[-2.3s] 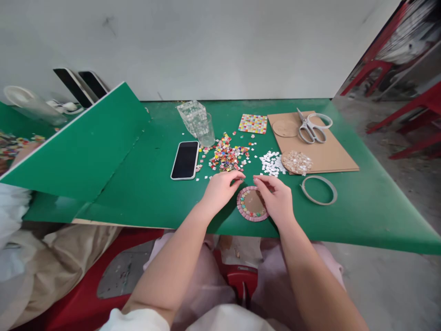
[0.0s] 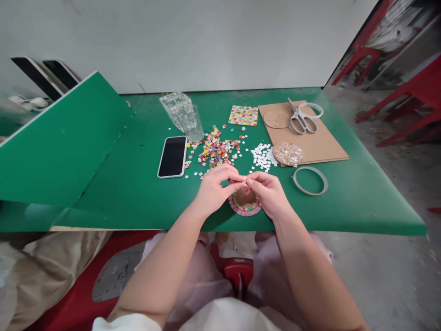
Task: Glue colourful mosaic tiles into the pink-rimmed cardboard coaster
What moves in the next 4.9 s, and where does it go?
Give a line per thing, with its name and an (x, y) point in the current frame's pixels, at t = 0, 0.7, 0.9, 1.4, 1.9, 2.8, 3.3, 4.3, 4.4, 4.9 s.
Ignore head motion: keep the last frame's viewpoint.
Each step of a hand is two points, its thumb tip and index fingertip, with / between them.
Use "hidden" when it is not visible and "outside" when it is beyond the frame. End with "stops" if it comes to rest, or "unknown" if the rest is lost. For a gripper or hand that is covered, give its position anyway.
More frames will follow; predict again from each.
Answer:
left hand: (245, 184)/(245, 182) (244, 185)/(243, 185) (244, 185)/(244, 185) (245, 185)/(244, 186) (245, 184)/(244, 184) (247, 183)/(248, 183) (245, 184)/(249, 183) (246, 180)/(253, 175) stops

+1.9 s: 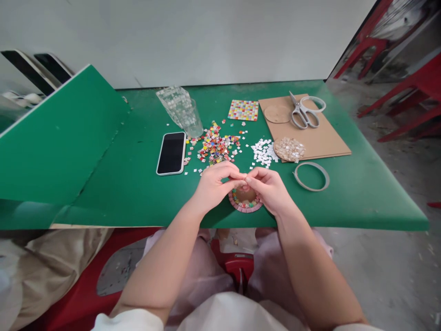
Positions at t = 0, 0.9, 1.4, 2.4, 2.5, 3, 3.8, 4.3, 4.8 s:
left hand: (245, 180)/(245, 180) (247, 180)/(249, 179) (245, 180)/(249, 179) (247, 176)/(254, 171) (247, 177)/(254, 171) (249, 178)/(256, 173) (247, 172)/(248, 166) (248, 174)/(245, 169) (249, 177)/(247, 171)
right hand: (245, 178)/(246, 183) (247, 176)/(246, 181) (246, 176)/(247, 180) (248, 174)/(248, 178) (249, 175)/(249, 178) (250, 175)/(251, 180) (256, 174)/(249, 169) (253, 172)/(248, 173) (252, 172)/(249, 175)

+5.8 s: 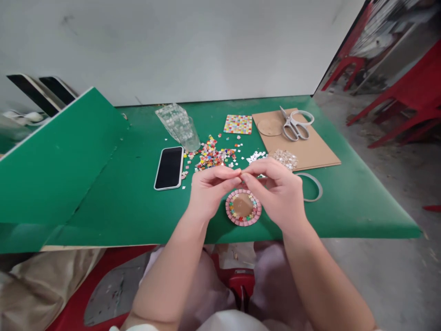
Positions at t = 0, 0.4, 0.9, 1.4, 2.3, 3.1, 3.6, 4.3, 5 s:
small mosaic tile: (240, 175) (222, 162) (226, 165) (231, 165) (233, 166) (233, 166) (233, 167) (233, 167) (233, 164)
left hand: (242, 181)/(237, 174) (224, 168)/(216, 161) (228, 170)/(222, 163) (231, 173)/(229, 165) (235, 174)/(228, 166) (236, 172)/(226, 166) (237, 174)/(227, 167) (235, 170)/(227, 166) (235, 165)/(229, 162)
right hand: (246, 177)/(244, 180) (228, 164)/(225, 169) (235, 163)/(229, 167) (239, 163)/(232, 169) (242, 165)/(233, 167) (241, 167)/(233, 168) (242, 167)/(233, 169) (242, 167)/(236, 169) (251, 163)/(249, 150)

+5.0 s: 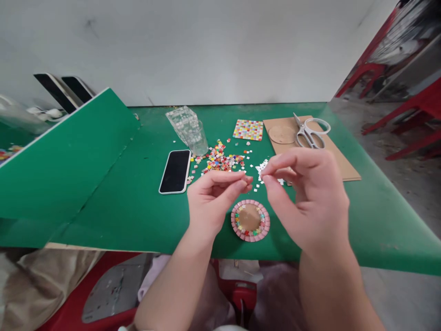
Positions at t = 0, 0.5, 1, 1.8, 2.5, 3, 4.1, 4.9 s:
small mosaic tile: (246, 179) (253, 182) (255, 184) (232, 168) (237, 167) (237, 167) (237, 168) (237, 171)
left hand: (248, 181)/(242, 177) (250, 186)/(248, 178) (253, 189)/(253, 180) (230, 169)/(232, 162) (234, 168)/(236, 162) (234, 168)/(236, 163) (234, 170)/(236, 163) (235, 173)/(237, 166)
right hand: (268, 181)/(268, 168) (261, 183)/(254, 183) (261, 188)/(261, 178) (306, 167)/(319, 150) (290, 176)/(282, 171) (293, 176)/(285, 175) (288, 180)/(280, 178) (298, 177)/(288, 177)

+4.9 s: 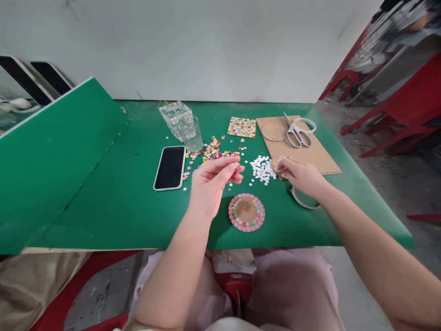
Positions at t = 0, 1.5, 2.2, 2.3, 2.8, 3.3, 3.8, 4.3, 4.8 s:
thin roll of double-sided tape: (306, 195) (305, 183) (267, 176) (269, 177) (270, 178) (270, 178) (270, 174) (265, 175) hidden
small mosaic tile: (237, 164) (242, 170) (248, 174) (249, 174) (250, 174) (250, 175) (248, 171) (242, 174) (241, 172)
left hand: (235, 165)/(237, 159) (245, 171)/(240, 166) (247, 179)/(246, 169) (248, 180)/(248, 169) (248, 178)/(249, 170) (250, 179)/(249, 170) (248, 177)/(246, 166) (240, 174)/(246, 173) (243, 177)/(244, 181)
right hand: (288, 172)/(280, 172) (305, 185)/(300, 184) (261, 174)/(254, 158) (260, 172)/(253, 157) (261, 171)/(257, 156) (258, 172)/(253, 158) (257, 173)/(249, 160) (255, 176)/(244, 168) (250, 175)/(241, 174)

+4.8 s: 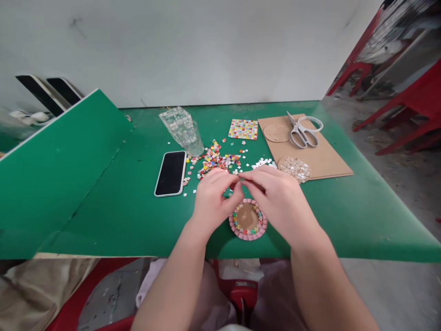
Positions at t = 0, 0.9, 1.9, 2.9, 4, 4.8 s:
small mosaic tile: (238, 178) (233, 175) (230, 169) (241, 173) (245, 175) (247, 176)
left hand: (241, 184)/(242, 187) (234, 175)/(237, 179) (230, 170)/(231, 166) (242, 177)/(240, 169) (245, 181)/(245, 171) (244, 182)/(247, 173)
right hand: (248, 182)/(239, 180) (241, 178)/(233, 181) (324, 172)/(321, 157) (249, 177)/(242, 178) (252, 176)/(246, 180) (253, 178)/(248, 181)

